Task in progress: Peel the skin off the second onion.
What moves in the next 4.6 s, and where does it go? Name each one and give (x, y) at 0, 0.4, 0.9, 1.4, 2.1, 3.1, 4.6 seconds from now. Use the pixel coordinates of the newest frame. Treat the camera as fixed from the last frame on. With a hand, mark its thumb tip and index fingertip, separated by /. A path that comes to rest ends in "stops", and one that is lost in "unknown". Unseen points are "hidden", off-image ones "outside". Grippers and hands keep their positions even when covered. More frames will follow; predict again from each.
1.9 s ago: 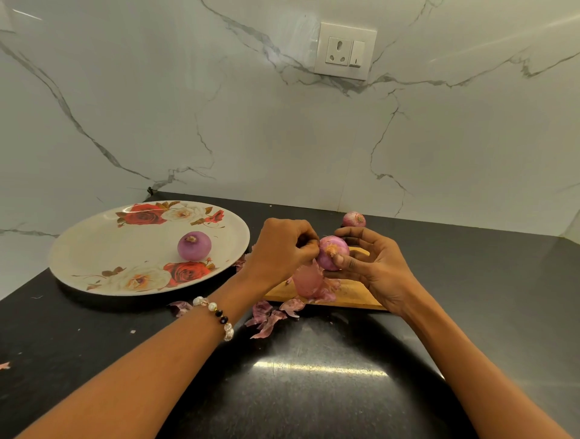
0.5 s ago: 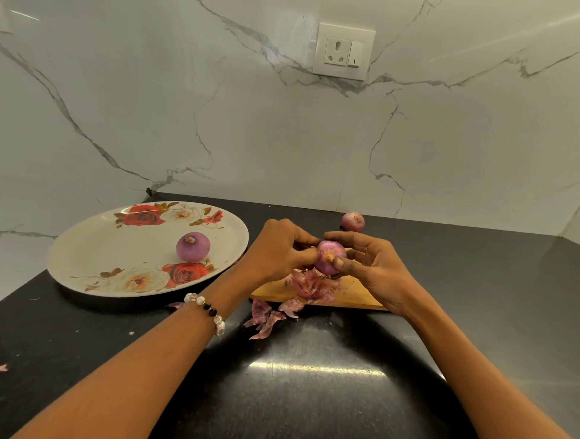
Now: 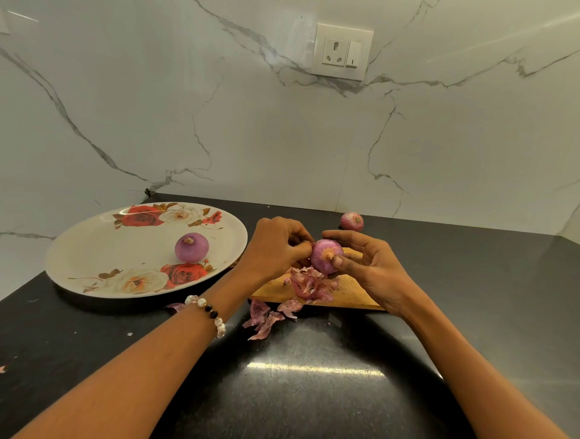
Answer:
red onion: (326, 256) (330, 251) (329, 253) (330, 252) (328, 258) (331, 252) (340, 242)
left hand: (309, 243)/(312, 241) (308, 231)/(310, 235) (310, 236)/(309, 241) (307, 232)/(310, 225) (310, 248)/(316, 242) (316, 244)/(317, 241) (330, 237)/(320, 225)
right hand: (331, 260)/(325, 237) (335, 254)/(329, 232) (334, 257)/(328, 234) (338, 253)/(328, 230) (336, 256)/(326, 236) (332, 256)/(330, 232) (349, 238)/(336, 227)

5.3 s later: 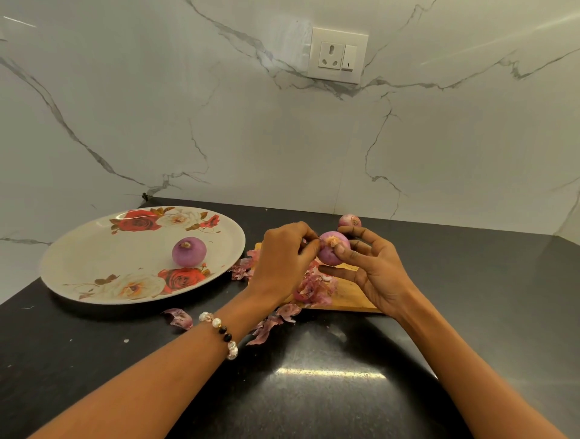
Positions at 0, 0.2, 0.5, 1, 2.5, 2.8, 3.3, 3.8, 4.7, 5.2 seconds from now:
red onion: (333, 248) (332, 249) (335, 247) (346, 235) (344, 238) (339, 241) (332, 248) (335, 244) stops
left hand: (321, 239)/(319, 235) (315, 235)/(315, 234) (309, 234)/(312, 234) (298, 234)/(308, 239) (315, 241)/(317, 242) (315, 242)/(318, 236) (314, 250)/(317, 252) (321, 243)/(320, 243) (319, 242)/(315, 244) (305, 230)/(313, 245)
right hand: (337, 250)/(335, 233) (338, 248)/(334, 232) (342, 245)/(335, 231) (358, 234)/(346, 222) (355, 235)/(343, 225) (350, 238)/(339, 228) (338, 247)/(332, 233) (341, 243)/(336, 230) stops

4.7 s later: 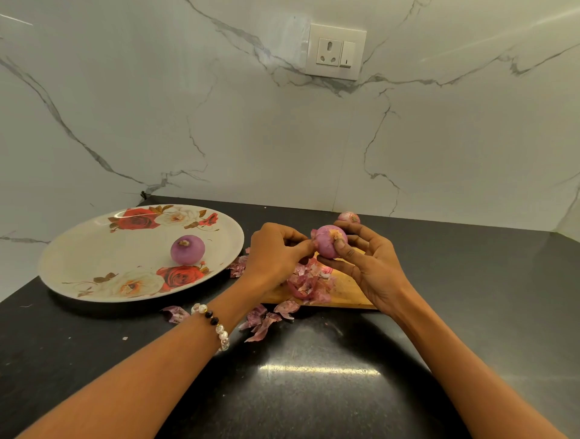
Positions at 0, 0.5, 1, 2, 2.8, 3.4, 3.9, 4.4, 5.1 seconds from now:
red onion: (331, 242) (331, 240) (330, 240) (333, 238) (326, 245) (336, 239) (326, 250) stops
left hand: (317, 239)/(313, 241) (304, 227)/(311, 242) (308, 238)/(312, 246) (309, 240)/(308, 248) (301, 228)/(308, 229) (295, 231)/(296, 231) (321, 241)/(320, 226) (321, 248)/(314, 245) (313, 240)/(312, 237)
right hand: (336, 242)/(333, 226) (337, 241)/(333, 224) (337, 240)/(333, 224) (347, 236)/(334, 225) (337, 241)/(328, 229) (346, 237)/(339, 223) (335, 245)/(325, 233) (326, 251)/(320, 235) (326, 251)/(324, 233)

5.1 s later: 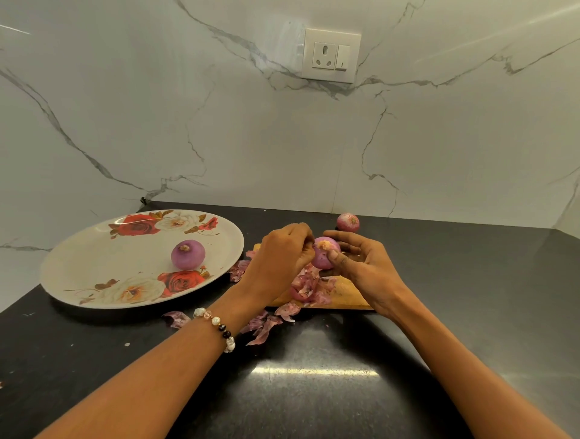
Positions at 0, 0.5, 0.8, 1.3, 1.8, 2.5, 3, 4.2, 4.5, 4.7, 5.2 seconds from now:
red onion: (325, 253) (323, 255) (324, 254) (326, 250) (331, 247) (342, 235) (335, 241) (328, 249) (329, 244) (337, 237) (339, 237)
left hand: (313, 242)/(312, 239) (316, 249)/(319, 241) (317, 244)/(318, 240) (306, 233)/(307, 233) (302, 234)/(304, 235) (294, 236)/(310, 234) (307, 236)/(308, 229) (309, 241)/(313, 232) (302, 242)/(309, 234) (307, 243)/(313, 240) (312, 246)/(316, 246)
right hand: (325, 253)/(323, 235) (325, 255)/(321, 237) (326, 255)/(323, 236) (327, 252)/(329, 232) (332, 248)/(332, 230) (351, 239)/(337, 225) (346, 241)/(332, 227) (335, 247)/(325, 228) (340, 247)/(329, 224) (345, 240)/(336, 220) (350, 239)/(338, 223)

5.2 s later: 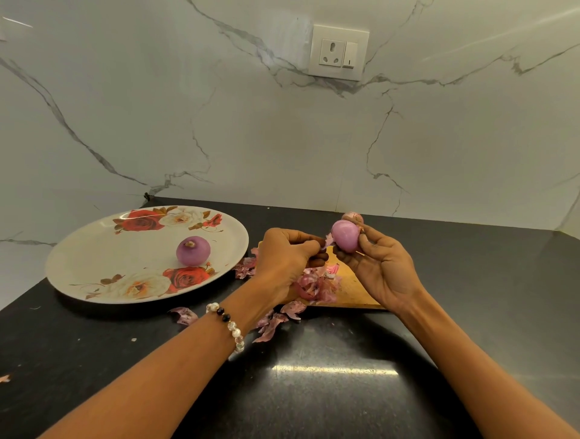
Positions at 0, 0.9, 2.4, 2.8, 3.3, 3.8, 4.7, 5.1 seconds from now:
red onion: (345, 235) (340, 245) (336, 257) (334, 252) (334, 246) (346, 242) (335, 260) (336, 257)
left hand: (318, 244)/(323, 244) (327, 250)/(323, 239) (323, 250)/(326, 244) (318, 240)/(321, 233) (308, 240)/(313, 235) (308, 229)/(311, 238) (328, 255)/(326, 248) (330, 252)/(332, 241)
right hand: (356, 238)/(345, 222) (346, 249)/(328, 233) (326, 272)/(323, 238) (323, 268)/(326, 233) (329, 260)/(332, 229) (343, 258)/(343, 224) (329, 275)/(324, 240) (331, 273)/(326, 237)

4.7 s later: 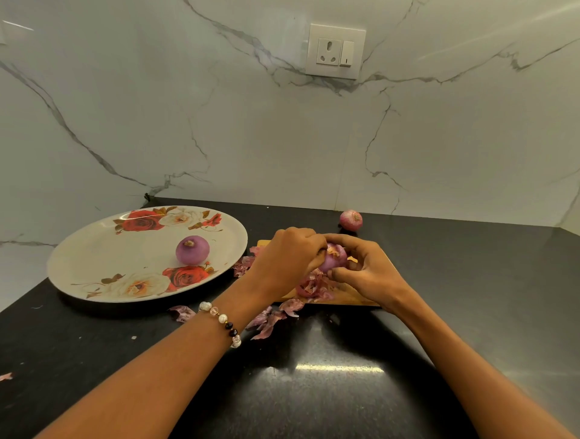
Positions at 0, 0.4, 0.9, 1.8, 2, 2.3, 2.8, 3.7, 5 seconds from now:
left hand: (326, 253)/(324, 246) (327, 250)/(329, 239) (330, 248)/(331, 241) (322, 254)/(321, 244) (321, 259)/(320, 243) (321, 246)/(317, 242) (328, 246)/(327, 224) (309, 233)/(309, 232) (326, 251)/(328, 256)
right hand: (327, 273)/(322, 238) (329, 271)/(324, 236) (327, 270)/(324, 231) (323, 269)/(323, 232) (321, 269)/(322, 232) (321, 268)/(324, 231) (322, 265)/(327, 229) (323, 266)/(329, 229) (340, 273)/(324, 235)

